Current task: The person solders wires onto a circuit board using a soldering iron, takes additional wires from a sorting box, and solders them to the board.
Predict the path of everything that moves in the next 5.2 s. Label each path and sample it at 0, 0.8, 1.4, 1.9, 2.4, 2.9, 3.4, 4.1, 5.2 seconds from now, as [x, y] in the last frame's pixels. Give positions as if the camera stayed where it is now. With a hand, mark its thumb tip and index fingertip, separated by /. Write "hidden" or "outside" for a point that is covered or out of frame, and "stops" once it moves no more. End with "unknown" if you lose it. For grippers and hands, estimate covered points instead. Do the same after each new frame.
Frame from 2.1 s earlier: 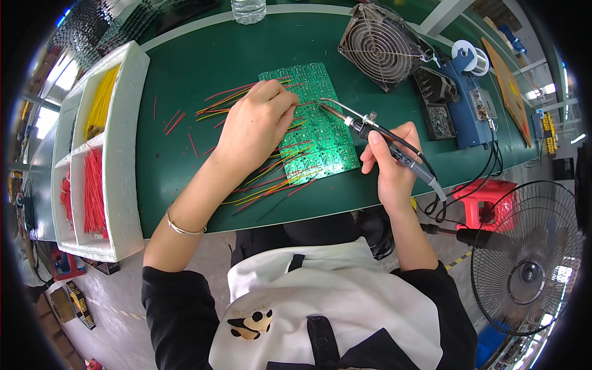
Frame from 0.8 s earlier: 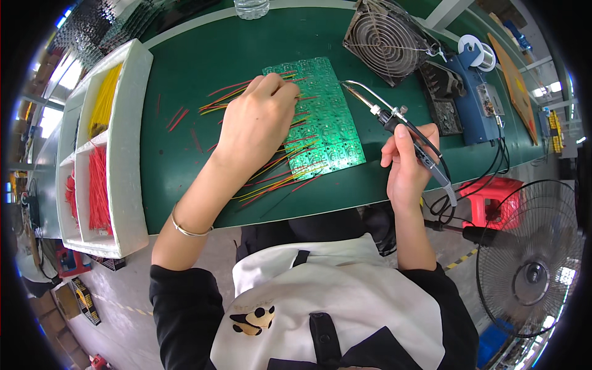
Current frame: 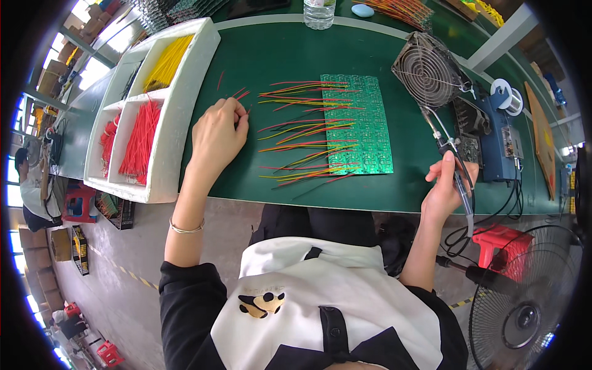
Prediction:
soldering iron with solder feed tube: [447, 150] [430, 156] [407, 164] [405, 165] [406, 165] [411, 166] [439, 154] [443, 151] [441, 147]
short red wire: [248, 114] [357, 126] [362, 127] [360, 129] [361, 128] [360, 128] [359, 127] [360, 126] [349, 109]
left hand: [245, 118]/[237, 117] [349, 127]/[353, 123] [350, 129]/[355, 124] [350, 129]/[354, 124] [350, 129]/[355, 124] [352, 129]/[354, 124] [351, 129]/[353, 125] [350, 128]/[354, 124] [235, 90]/[233, 82]
right hand: [449, 153]/[454, 162] [431, 158]/[435, 165] [410, 169]/[420, 177] [409, 168]/[420, 179] [410, 170]/[420, 179] [414, 170]/[423, 179] [443, 159]/[447, 168] [448, 155]/[450, 165] [445, 152]/[447, 158]

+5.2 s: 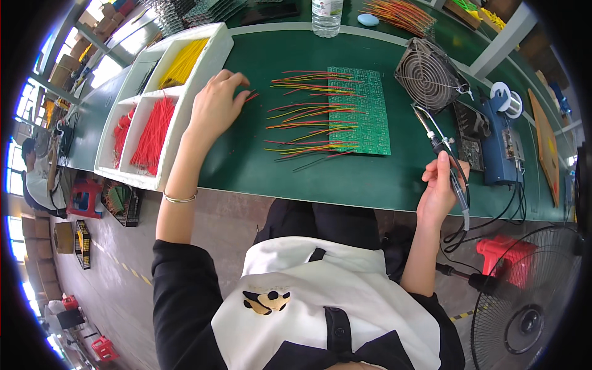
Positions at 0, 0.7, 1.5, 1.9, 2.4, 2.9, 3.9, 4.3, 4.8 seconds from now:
soldering iron with solder feed tube: [441, 150] [441, 151] [439, 150] [441, 153] [414, 168] [407, 173] stops
short red wire: [250, 93] [252, 92] [260, 80] [307, 99] [365, 129] [363, 132] stops
left hand: [248, 91]/[246, 84] [243, 93]/[242, 93] [248, 85]/[251, 81] [233, 82]/[235, 80] [353, 130]/[358, 126] [347, 133]/[354, 129] stops
right hand: [445, 154]/[448, 161] [444, 155]/[447, 164] [442, 154]/[445, 163] [444, 156]/[445, 164] [419, 174]/[426, 183] [411, 176]/[421, 187] stops

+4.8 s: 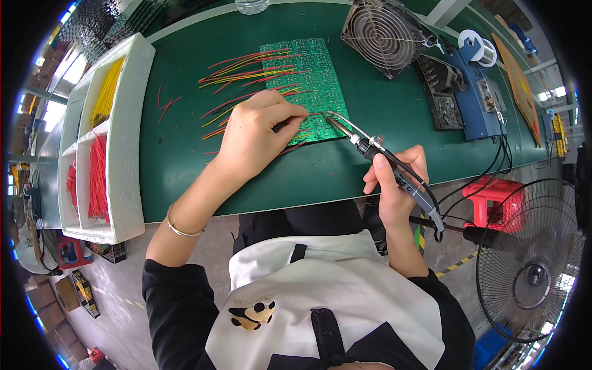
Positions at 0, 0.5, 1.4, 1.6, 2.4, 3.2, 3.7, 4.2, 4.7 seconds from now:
soldering iron with solder feed tube: [371, 151] [371, 152] [419, 114] [419, 112] [418, 114] [381, 151] [379, 160] [376, 163] [371, 166]
green circuit board with wires: [303, 89] [303, 89] [305, 87] [302, 86] [303, 76] stops
short red wire: [165, 111] [165, 111] [165, 111] [165, 111] [170, 103] [309, 116] [318, 121] stops
left hand: [297, 119]/[301, 115] [297, 120]/[301, 115] [305, 130]/[304, 108] [308, 138]/[310, 106] [167, 104]/[164, 105] [298, 119]/[302, 114] [305, 121]/[305, 120] stops
right hand: [376, 156]/[392, 163] [375, 158]/[392, 165] [424, 118]/[429, 126] [423, 115]/[426, 122] [422, 118]/[425, 125] [386, 157]/[399, 164] [379, 166]/[396, 168] [373, 172]/[393, 171] [371, 175]/[390, 174]

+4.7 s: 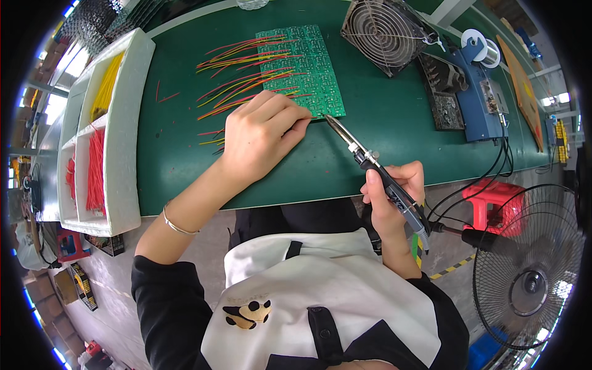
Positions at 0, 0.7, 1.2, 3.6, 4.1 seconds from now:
soldering iron with solder feed tube: [367, 164] [365, 164] [374, 164] [381, 160] [432, 125]
left hand: [302, 121]/[302, 120] [303, 121]/[302, 119] [302, 122]/[303, 120] [303, 120]/[307, 118] [289, 125]/[294, 111]
right hand: [367, 174]/[387, 173] [364, 173]/[384, 174] [371, 175]/[392, 172] [384, 163]/[398, 168] [442, 130]/[442, 141]

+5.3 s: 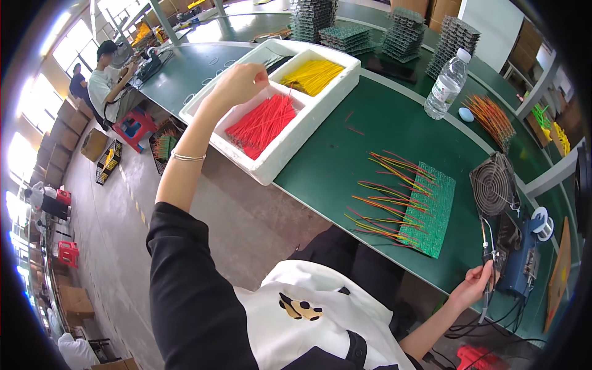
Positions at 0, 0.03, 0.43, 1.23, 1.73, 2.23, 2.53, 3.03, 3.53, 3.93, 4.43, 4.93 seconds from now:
soldering iron with solder feed tube: [487, 259] [488, 258] [487, 258] [487, 258] [487, 258] [485, 258] [487, 245] [490, 228] [471, 224] [467, 223] stops
small bunch of black wires: hidden hidden hidden [275, 45] [280, 24] [294, 6] [406, 101] [420, 158] [424, 170] stops
left hand: [270, 86]/[267, 82] [273, 91]/[265, 87] [280, 79]/[266, 78] [272, 51]/[272, 51] [277, 28]/[278, 25] [306, 14]/[309, 15] [402, 111]/[397, 115] [422, 169]/[419, 168] stops
right hand: [492, 261]/[486, 272] [492, 262]/[486, 272] [491, 262]/[485, 271] [490, 263]/[483, 273] [491, 263]/[485, 271] [489, 262]/[483, 272] [489, 245]/[484, 255] [490, 229]/[490, 238] [475, 224]/[473, 233] [471, 224]/[471, 234] stops

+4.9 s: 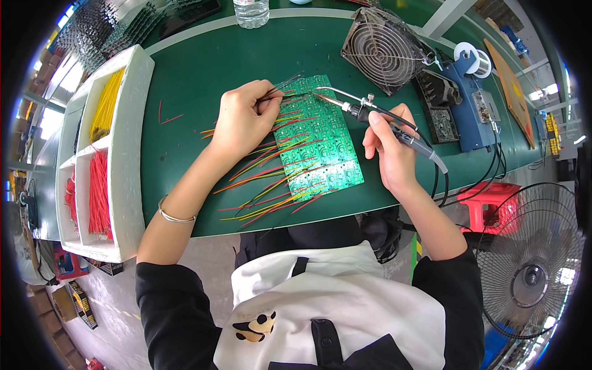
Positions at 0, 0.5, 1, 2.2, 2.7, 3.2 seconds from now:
soldering iron with solder feed tube: [367, 115] [367, 115] [396, 108] hidden [381, 114] [419, 120]
small bunch of black wires: [277, 91] [279, 91] [279, 90] [279, 92] [280, 92] [188, 46]
left hand: [274, 99]/[275, 97] [276, 99]/[276, 97] [277, 99]/[277, 95] [278, 100]/[278, 95] [279, 99]/[280, 94] [209, 61]/[211, 65]
right hand: [374, 113]/[383, 124] [373, 114]/[383, 124] [403, 111]/[406, 120] unknown

